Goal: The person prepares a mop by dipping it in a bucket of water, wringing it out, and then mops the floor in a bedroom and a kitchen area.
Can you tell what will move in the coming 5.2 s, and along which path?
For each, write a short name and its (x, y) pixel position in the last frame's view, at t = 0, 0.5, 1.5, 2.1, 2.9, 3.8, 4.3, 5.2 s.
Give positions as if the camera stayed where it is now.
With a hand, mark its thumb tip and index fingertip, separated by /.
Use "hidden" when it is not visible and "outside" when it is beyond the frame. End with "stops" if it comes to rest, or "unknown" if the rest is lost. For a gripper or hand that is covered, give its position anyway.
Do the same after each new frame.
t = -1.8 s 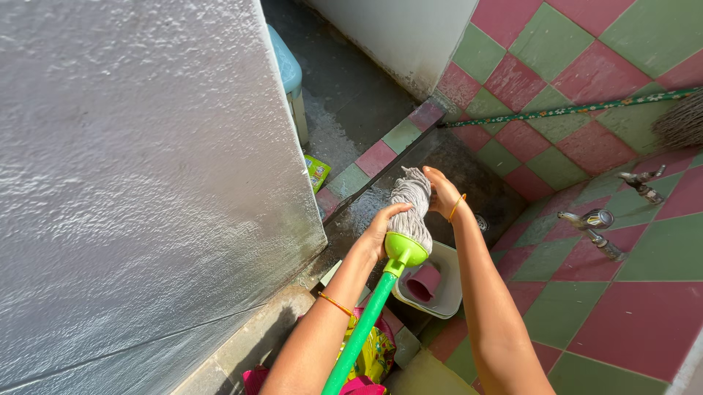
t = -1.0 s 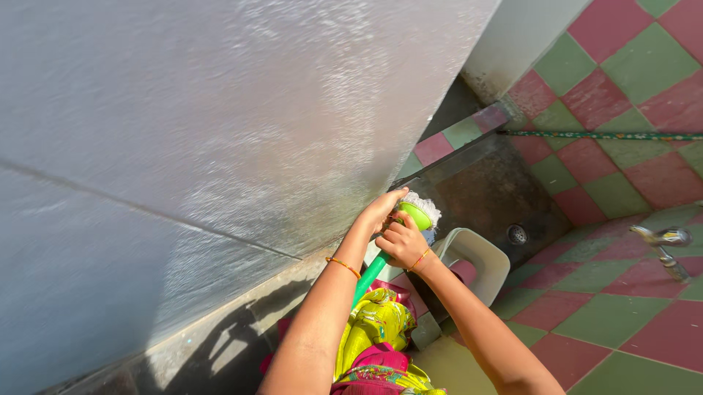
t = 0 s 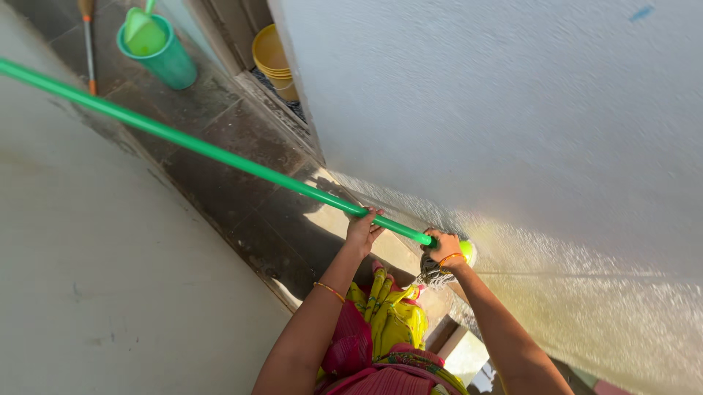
green-handled string mop: (308, 191) (274, 140) outside outside outside outside outside outside
left hand: (374, 208)/(372, 209) (313, 164)/(314, 167) outside outside outside outside outside outside
right hand: (421, 246)/(424, 237) (300, 172)/(286, 147) (218, 11)/(228, 21) outside outside outside outside outside

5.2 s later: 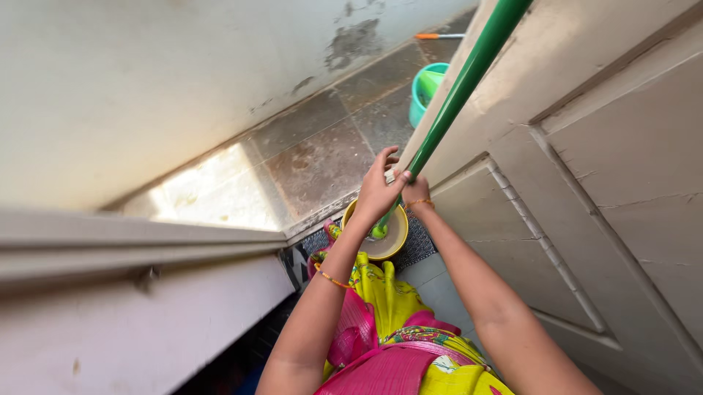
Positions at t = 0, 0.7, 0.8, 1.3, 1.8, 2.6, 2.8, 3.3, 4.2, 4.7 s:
green-handled string mop: (417, 165) (392, 228) (386, 208) (408, 200) (387, 201) (346, 291) (363, 308) (386, 298) (390, 273) (390, 283)
left hand: (410, 174)/(396, 147) (381, 266)/(376, 250) (390, 277)/(386, 259) (399, 284)/(392, 263) (413, 256)/(417, 243) (376, 271)/(371, 269) (377, 283)/(374, 283) (392, 337)/(379, 336) (357, 221)/(391, 211) (367, 219)/(380, 210)
right hand: (395, 171)/(399, 178) (373, 191)/(384, 205) (364, 210)/(374, 219) (394, 195)/(394, 208) (363, 182)/(374, 191) (360, 283)/(349, 270) (381, 254)/(382, 252) (371, 251)/(373, 255) (385, 325)/(385, 312) (407, 225)/(401, 246)

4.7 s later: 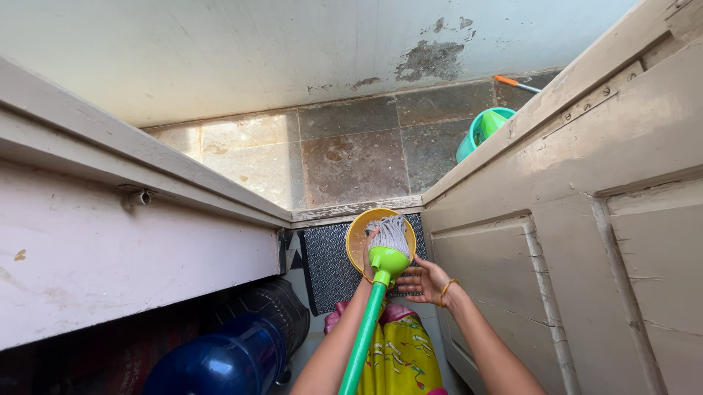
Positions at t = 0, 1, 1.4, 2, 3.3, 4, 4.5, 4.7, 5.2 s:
green-handled string mop: (373, 305) (394, 340) (393, 328) (387, 332) (393, 314) (386, 326) (388, 319) (395, 316) (401, 313)
left hand: (376, 230)/(393, 227) (425, 283)/(405, 262) (417, 263)/(423, 268) (385, 258)/(408, 251) (418, 261)/(403, 238) (394, 254)/(414, 246) (415, 260)/(391, 239) (427, 265)/(388, 239) (431, 264)/(392, 239)
right hand: (415, 253)/(400, 272) (391, 224)/(396, 212) (401, 206)/(416, 191) (428, 196)/(401, 186) (396, 194)/(410, 167) (465, 179)/(409, 171) (398, 188)/(400, 179) (394, 191)/(399, 174) (392, 192)/(392, 184)

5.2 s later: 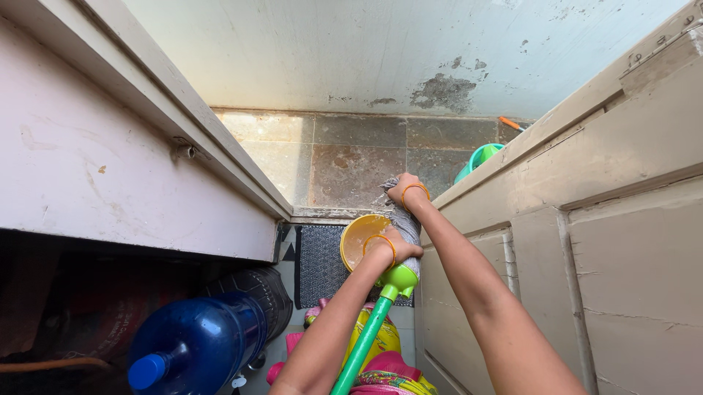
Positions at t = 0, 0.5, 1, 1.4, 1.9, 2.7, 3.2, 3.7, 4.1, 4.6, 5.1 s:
green-handled string mop: (387, 298) (373, 277) (338, 288) (292, 331) outside outside outside outside outside outside hidden
left hand: (420, 255)/(389, 232) (394, 213)/(402, 216) (339, 206)/(348, 206) (276, 236)/(273, 242) (232, 363)/(234, 357) outside outside outside unknown
right hand: (395, 193)/(396, 187) (400, 187)/(412, 182) (354, 270)/(332, 266) (296, 320)/(280, 321) (236, 345)/(230, 346) outside outside outside outside outside outside

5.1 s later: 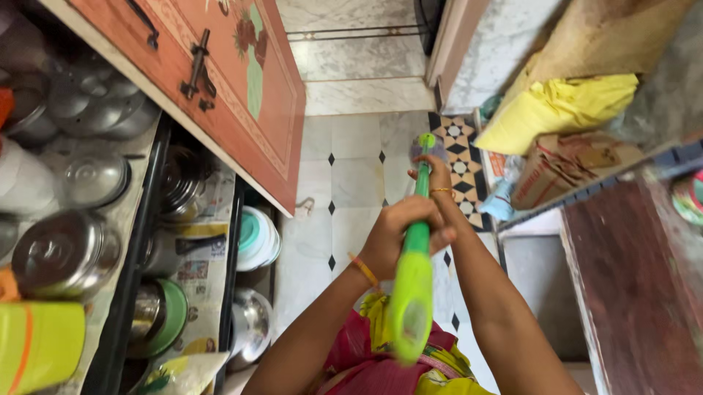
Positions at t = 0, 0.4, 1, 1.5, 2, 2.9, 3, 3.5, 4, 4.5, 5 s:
green-handled string mop: (421, 197) (393, 85) outside outside outside outside outside outside outside outside outside
left hand: (449, 238)/(434, 234) (420, 49)/(409, 49) outside outside outside outside outside outside outside outside outside
right hand: (424, 164)/(419, 161) (397, 102)/(390, 96) outside outside outside outside outside outside outside outside outside

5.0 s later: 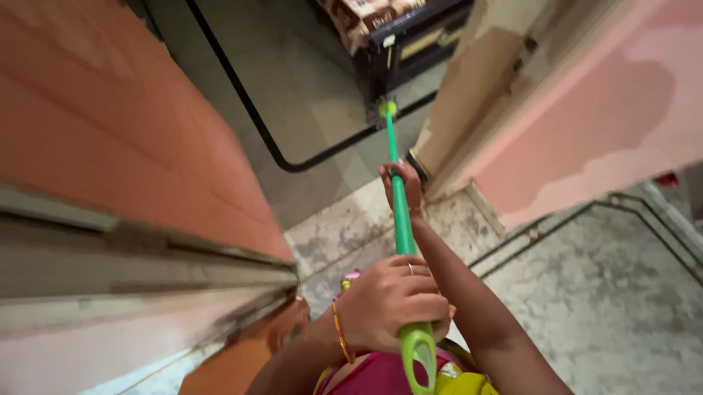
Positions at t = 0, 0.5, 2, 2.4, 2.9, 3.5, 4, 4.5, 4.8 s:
green-handled string mop: (399, 200) (385, 88) outside outside outside outside outside outside outside
left hand: (448, 313)/(435, 310) (400, 83)/(383, 76) outside outside outside outside outside outside outside
right hand: (383, 166)/(386, 167) (378, 106)/(380, 103) outside outside outside outside outside outside outside

